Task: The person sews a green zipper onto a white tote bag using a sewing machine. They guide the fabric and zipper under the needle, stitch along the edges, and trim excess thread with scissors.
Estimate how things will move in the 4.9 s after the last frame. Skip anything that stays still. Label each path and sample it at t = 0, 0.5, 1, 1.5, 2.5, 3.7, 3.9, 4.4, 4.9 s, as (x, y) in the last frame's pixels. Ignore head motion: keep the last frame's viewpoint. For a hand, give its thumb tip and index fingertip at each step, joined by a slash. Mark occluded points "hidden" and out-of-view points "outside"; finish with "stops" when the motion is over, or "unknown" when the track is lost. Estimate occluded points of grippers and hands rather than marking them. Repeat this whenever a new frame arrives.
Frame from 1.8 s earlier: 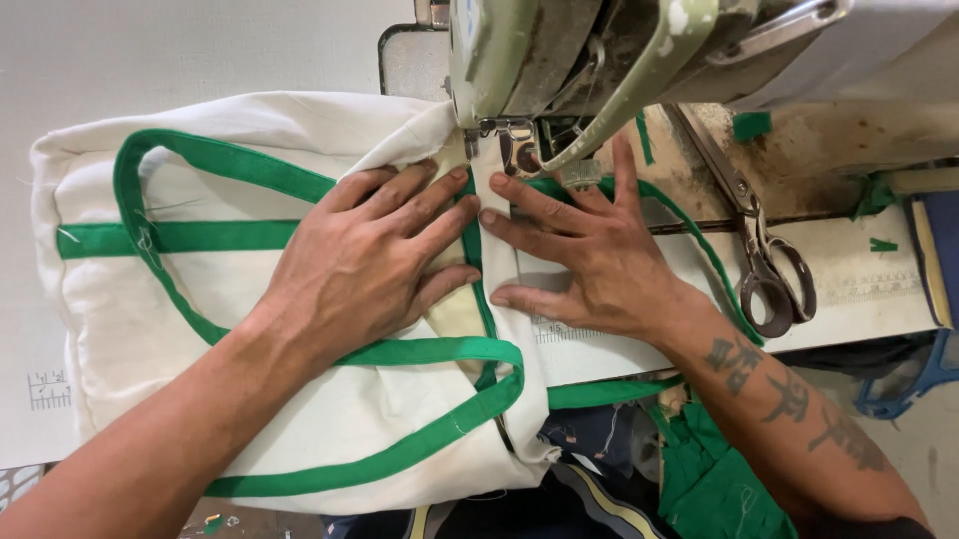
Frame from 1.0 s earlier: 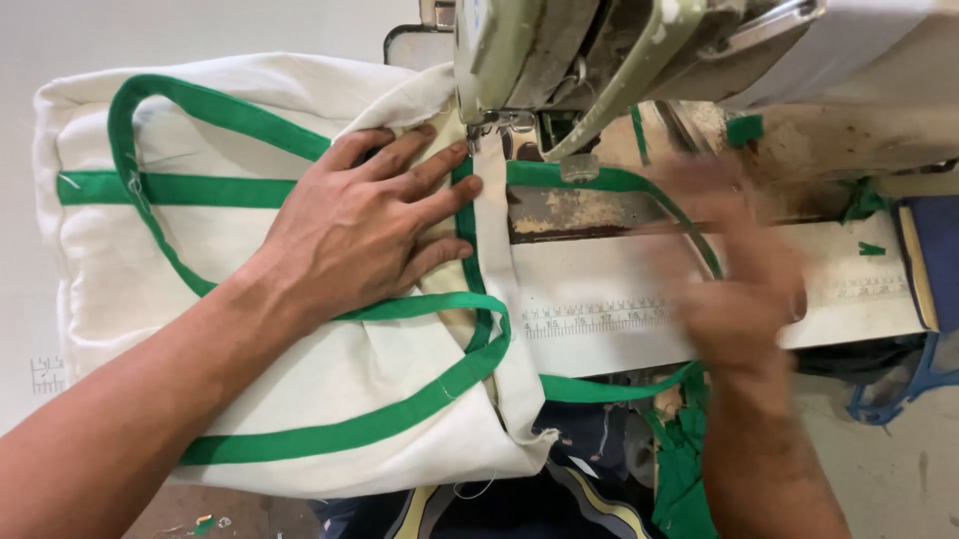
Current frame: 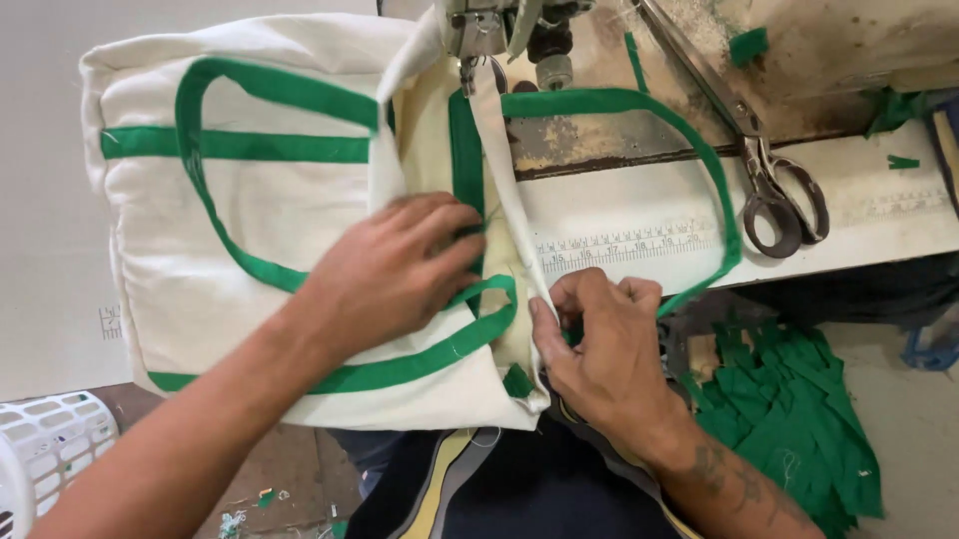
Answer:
left hand: (480, 276)/(481, 245) (473, 303)/(501, 261) (467, 310)/(488, 262) (475, 256)/(496, 198) (480, 252)/(486, 193) (455, 200)/(467, 141) (451, 192)/(467, 131) (455, 395)/(452, 406) (422, 403)/(429, 391)
right hand: (535, 306)/(556, 305) (511, 343)/(523, 331) (518, 355)/(530, 363) (517, 360)/(530, 377) (487, 265)/(483, 165) (483, 246)/(472, 164) (485, 240)/(471, 156) (486, 222)/(475, 134) (480, 342)/(455, 307)

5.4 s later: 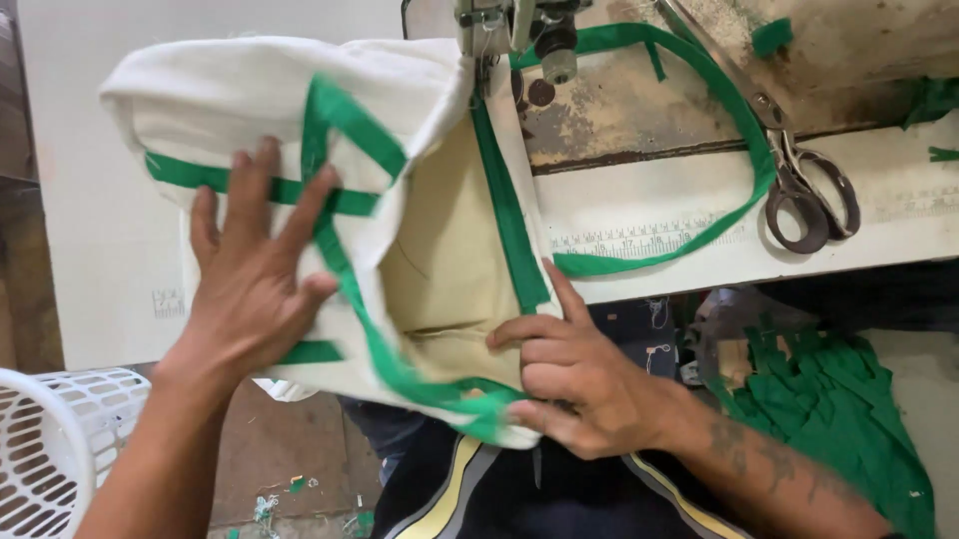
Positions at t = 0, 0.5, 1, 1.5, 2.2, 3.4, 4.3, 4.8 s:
white tote bag with green handles and zipper: (337, 225) (332, 216) (320, 209) (324, 205) (325, 216) (320, 204) (311, 169) (292, 137)
left hand: (317, 276)/(321, 169) (442, 191)/(444, 177) (522, 186)/(521, 223) (505, 271)/(503, 213) (494, 275)/(496, 246) (497, 250)/(481, 191) (484, 211)/(488, 149) (477, 177)/(484, 109)
right hand: (517, 399)/(541, 401) (541, 331)/(566, 344) (539, 331)/(573, 353) (533, 333)/(553, 357) (535, 338)/(550, 345) (504, 261)/(499, 156) (494, 244)/(484, 129) (500, 207)/(483, 91)

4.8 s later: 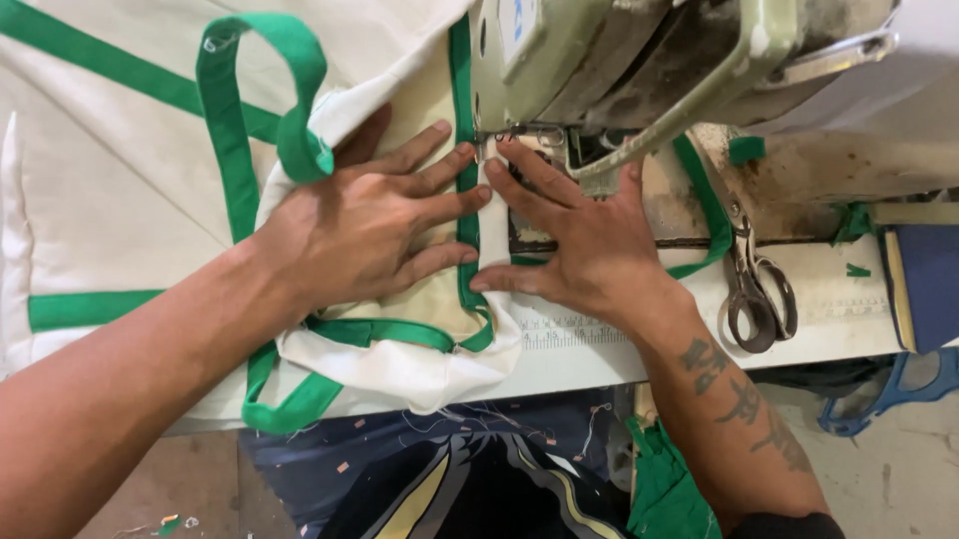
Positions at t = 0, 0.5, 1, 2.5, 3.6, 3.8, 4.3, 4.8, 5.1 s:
white tote bag with green handles and zipper: (247, 187) (265, 260) (294, 222) (270, 230) (273, 224) (275, 222) (262, 214) (257, 209) (260, 188)
left hand: (472, 261)/(486, 186) (492, 492)/(476, 485) (455, 373)/(501, 297) (421, 313)/(469, 255) (416, 303)/(497, 261) (432, 311)/(493, 257) (446, 313)/(484, 268) (435, 333)/(483, 276) (430, 316)/(484, 257)
right hand: (484, 285)/(483, 163) (501, 355)/(521, 353) (521, 356)/(537, 361) (526, 351)/(543, 346) (516, 345)/(507, 320) (476, 321)/(492, 238) (477, 330)/(482, 261) (480, 329)/(484, 262) (480, 313)/(486, 239)

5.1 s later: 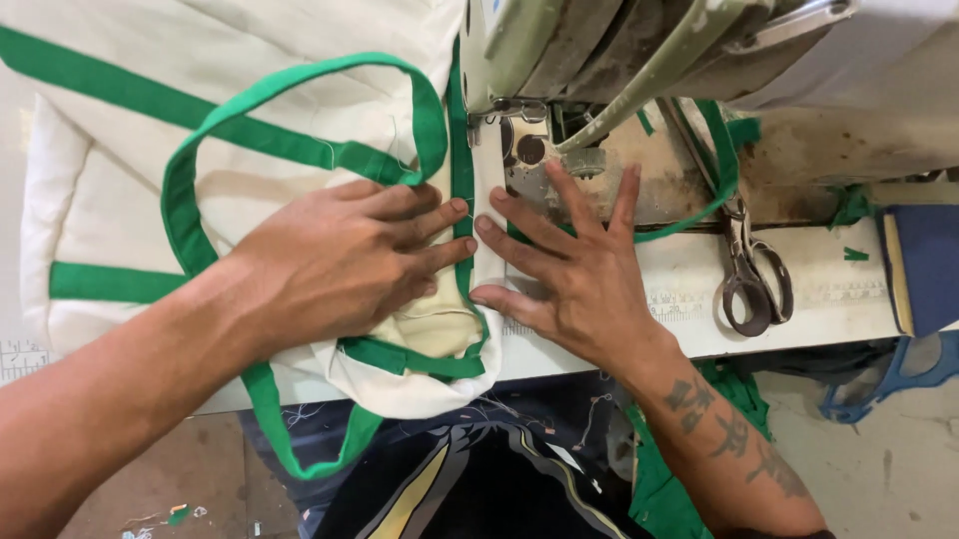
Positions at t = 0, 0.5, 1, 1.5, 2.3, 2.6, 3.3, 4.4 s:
white tote bag with green handles and zipper: (247, 172) (239, 134) (226, 154) (214, 228) (246, 184) (247, 180) stops
left hand: (421, 301)/(474, 241) (426, 237)/(467, 178) (295, 293)/(315, 284) (491, 418)/(476, 382) (463, 269)/(451, 246) (433, 259)/(453, 233) (418, 242)/(447, 225) (437, 272)/(465, 246)
right hand: (472, 298)/(475, 222) (476, 238)/(472, 164) (473, 213)/(475, 136) (479, 427)/(451, 340) (508, 321)/(477, 261) (520, 302)/(485, 262) (506, 242)/(526, 234) (497, 238)/(525, 235)

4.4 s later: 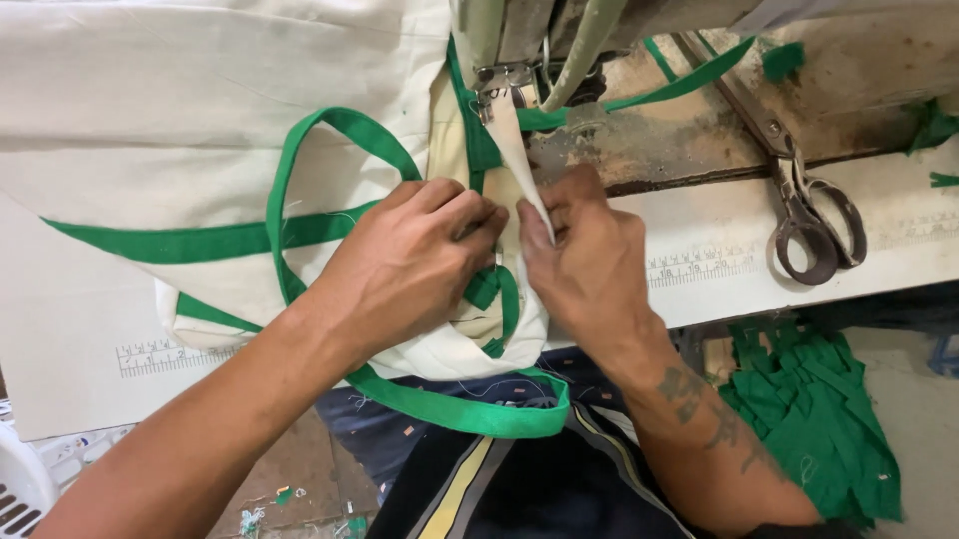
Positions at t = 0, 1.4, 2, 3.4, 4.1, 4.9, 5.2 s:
left hand: (469, 253)/(493, 225) (491, 230)/(491, 211) (465, 239)/(481, 216) (447, 117)/(459, 109) (480, 210)/(487, 189) (452, 276)/(506, 236) (439, 157)/(474, 175)
right hand: (524, 213)/(552, 206) (515, 207)/(548, 214) (510, 224)/(554, 196) (527, 225)/(510, 218) (545, 227)/(519, 214) (542, 229)/(516, 223) (534, 240)/(516, 231)

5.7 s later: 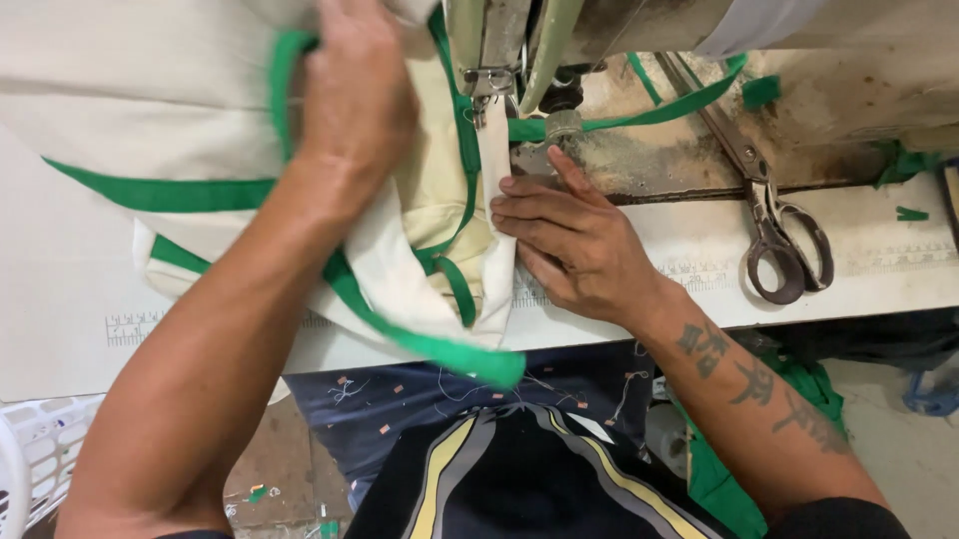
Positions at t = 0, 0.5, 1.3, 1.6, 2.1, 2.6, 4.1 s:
white tote bag with green handles and zipper: (277, 157) (279, 183) (293, 173) (288, 161) (287, 145) (286, 146) (291, 182)
left hand: (385, 81)/(385, 29) (474, 259)/(481, 210) (470, 213)/(477, 169) (465, 196)/(481, 150) (446, 202)/(477, 160) (392, 383)/(443, 294) (456, 194)/(462, 162)
right hand: (512, 241)/(491, 228) (511, 238)/(488, 221) (500, 234)/(486, 215) (501, 213)/(483, 195) (502, 199)/(482, 179) (508, 195)/(481, 166) (523, 293)/(491, 248)

